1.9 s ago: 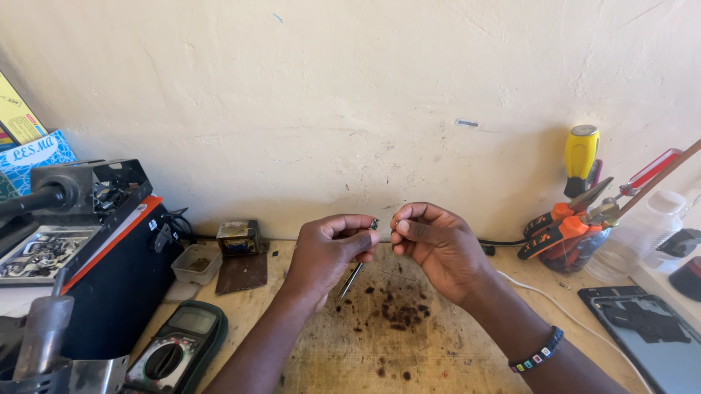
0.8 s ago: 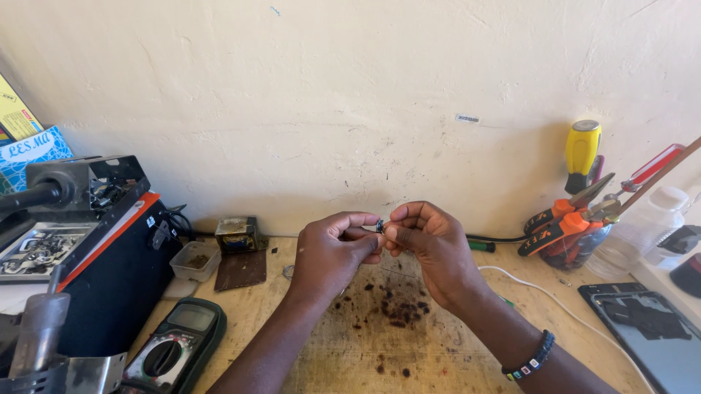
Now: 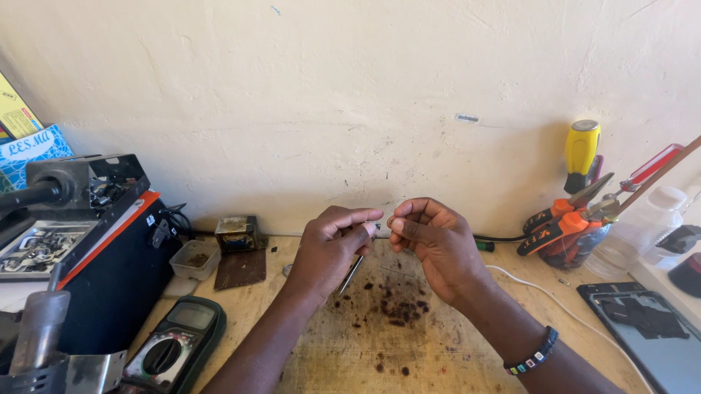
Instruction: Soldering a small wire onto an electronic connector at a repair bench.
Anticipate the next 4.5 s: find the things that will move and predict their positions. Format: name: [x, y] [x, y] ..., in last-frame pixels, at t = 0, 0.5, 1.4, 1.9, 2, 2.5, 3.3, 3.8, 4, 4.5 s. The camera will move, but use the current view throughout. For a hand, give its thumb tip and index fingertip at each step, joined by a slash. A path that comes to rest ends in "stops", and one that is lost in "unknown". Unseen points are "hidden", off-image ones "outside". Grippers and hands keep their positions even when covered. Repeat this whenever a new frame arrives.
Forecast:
small black electronic connector: [377, 227] [378, 230] [376, 233] [377, 231] [378, 231] hidden hidden [383, 237] stops
left hand: [369, 227]/[373, 208] [370, 229]/[372, 218] [372, 228]/[371, 217] [374, 229]/[372, 217] [375, 229]/[372, 217] [372, 226]/[370, 214] [373, 227]/[372, 217] [378, 235]/[378, 223] stops
right hand: [394, 224]/[398, 213] [386, 233]/[387, 224] [380, 235]/[387, 221] [383, 232]/[387, 222] [383, 233]/[388, 222] [382, 232]/[383, 225] [384, 233]/[382, 234] [391, 245]/[388, 243] stops

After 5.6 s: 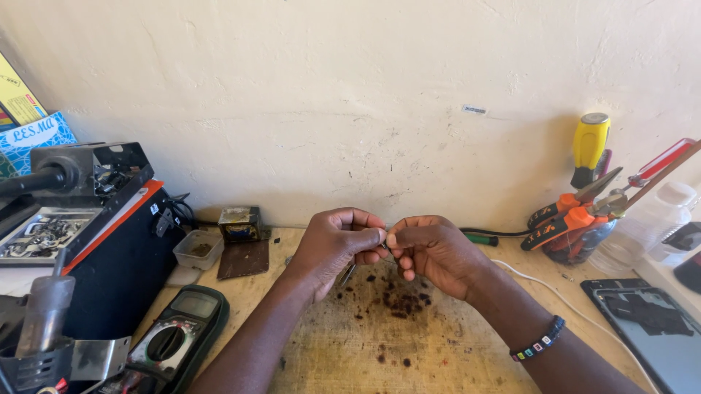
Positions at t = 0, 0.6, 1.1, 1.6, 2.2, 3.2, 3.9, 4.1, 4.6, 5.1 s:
small black electronic connector: [386, 242] [380, 239] [379, 235] [382, 238] hidden [387, 239] [387, 239] [388, 245] [380, 241] [369, 233]
thin short wire: hidden [384, 241] [383, 230] hidden hidden hidden hidden hidden hidden [375, 231]
left hand: [385, 235]/[383, 227] [377, 233]/[375, 225] [376, 231]/[373, 224] [384, 235]/[377, 228] [392, 241]/[384, 234] [380, 231]/[387, 228] [383, 231]/[387, 228] [387, 235]/[386, 230] [380, 239]/[376, 232] [363, 231]/[363, 229]
right hand: [389, 241]/[388, 243] [388, 235]/[382, 240] [388, 230]/[379, 240] [386, 237]/[379, 244] [393, 248]/[383, 247] [394, 245]/[391, 243] [394, 246]/[391, 243] [394, 249]/[389, 246] [388, 245]/[381, 247] [376, 239]/[375, 226]

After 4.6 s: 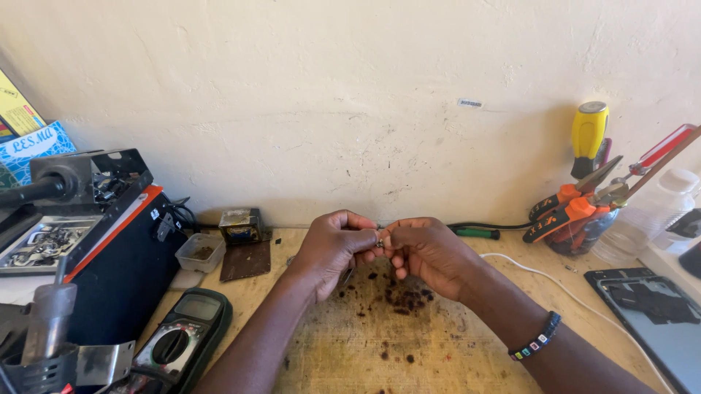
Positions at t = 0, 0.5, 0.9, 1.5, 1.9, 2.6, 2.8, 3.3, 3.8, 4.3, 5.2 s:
small black electronic connector: [379, 239] [368, 231] [368, 236] [368, 235] [372, 234] [373, 231] [378, 230] [380, 241] [382, 251] [385, 255] [376, 230]
left hand: [379, 237]/[374, 230] [362, 230]/[363, 227] [365, 231]/[370, 229] [364, 231]/[369, 229] [369, 229]/[367, 225] [370, 227]/[367, 220] [374, 225]/[368, 218] [388, 230]/[377, 224] [380, 239]/[382, 240] [387, 252]/[380, 249] [372, 228]/[376, 223]
right hand: [387, 243]/[380, 245] [374, 237]/[373, 224] [372, 233]/[372, 231] [375, 233]/[366, 233] [374, 232]/[372, 236] [381, 234]/[381, 229] [384, 226]/[375, 232] [391, 235]/[385, 238] [389, 251]/[385, 254] [379, 245]/[386, 260] [384, 238]/[384, 223]

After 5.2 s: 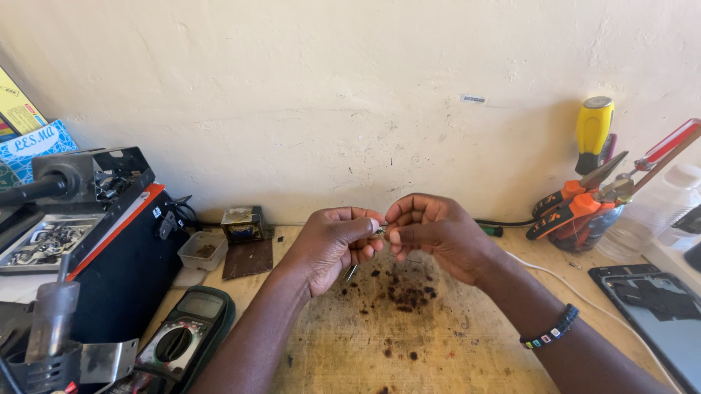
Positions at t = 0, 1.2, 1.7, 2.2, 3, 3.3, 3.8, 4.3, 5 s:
thin short wire: [387, 225] [390, 222] [391, 221] [384, 216] [381, 219] hidden hidden hidden [415, 186]
left hand: [377, 227]/[380, 222] [367, 217]/[376, 206] [365, 217]/[376, 210] [369, 215]/[377, 210] [371, 217]/[378, 211] [372, 217]/[379, 212] [371, 217]/[378, 211] [370, 214]/[377, 207] [375, 211]/[378, 199]
right hand: [388, 237]/[389, 221] [394, 236]/[400, 224] [404, 211]/[403, 196] [394, 210]/[398, 201] [386, 216]/[392, 210] [385, 216]/[391, 211] [382, 217]/[389, 211] [387, 213]/[395, 209] [411, 194]/[402, 192]

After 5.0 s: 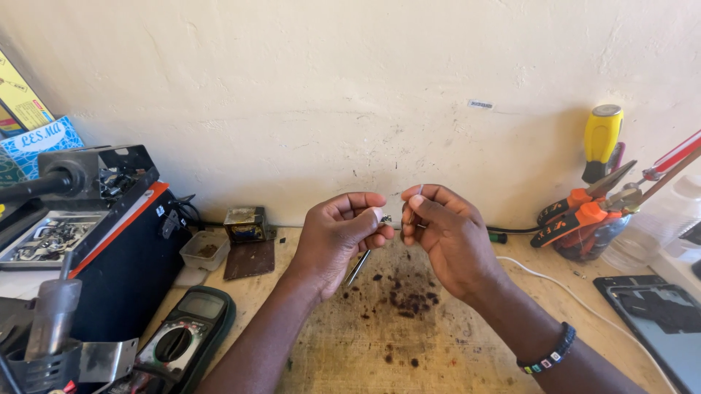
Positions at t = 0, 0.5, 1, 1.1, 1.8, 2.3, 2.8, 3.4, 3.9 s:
thin short wire: [419, 190] [394, 224] stops
left hand: [378, 215]/[382, 203] [387, 224]/[382, 204] [388, 223]/[384, 209] [391, 223]/[386, 210] [380, 216]/[379, 205] stops
right hand: [415, 198]/[406, 196] [401, 213]/[392, 222] [392, 219]/[384, 225] [391, 219]/[385, 226] [393, 229]/[390, 214] [395, 230]/[396, 217] [395, 230]/[397, 219] [396, 229]/[394, 221] [398, 220]/[392, 223]

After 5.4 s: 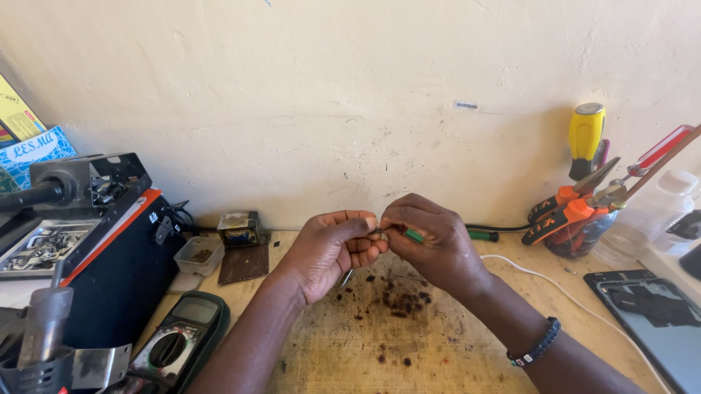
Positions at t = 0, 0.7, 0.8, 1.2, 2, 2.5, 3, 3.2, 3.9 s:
black corded soldering iron: [26, 197] [26, 197] [26, 197] [26, 197] [26, 197] [26, 197] [83, 184] [34, 135] [273, 237]
left hand: [374, 223]/[378, 222] [377, 227]/[383, 221] [373, 231]/[378, 229] [375, 241]/[373, 239] [374, 238]/[372, 234] [390, 236]/[386, 229] [362, 228]/[361, 223] [344, 225]/[344, 221] [240, 237]/[251, 244]
right hand: [383, 225]/[376, 225] [384, 222]/[378, 222] [385, 222]/[379, 221] [381, 237]/[382, 227] [386, 222]/[380, 217] [352, 181]/[348, 172] [106, 195]/[83, 178] [91, 118]/[58, 114] [276, 217]/[291, 211]

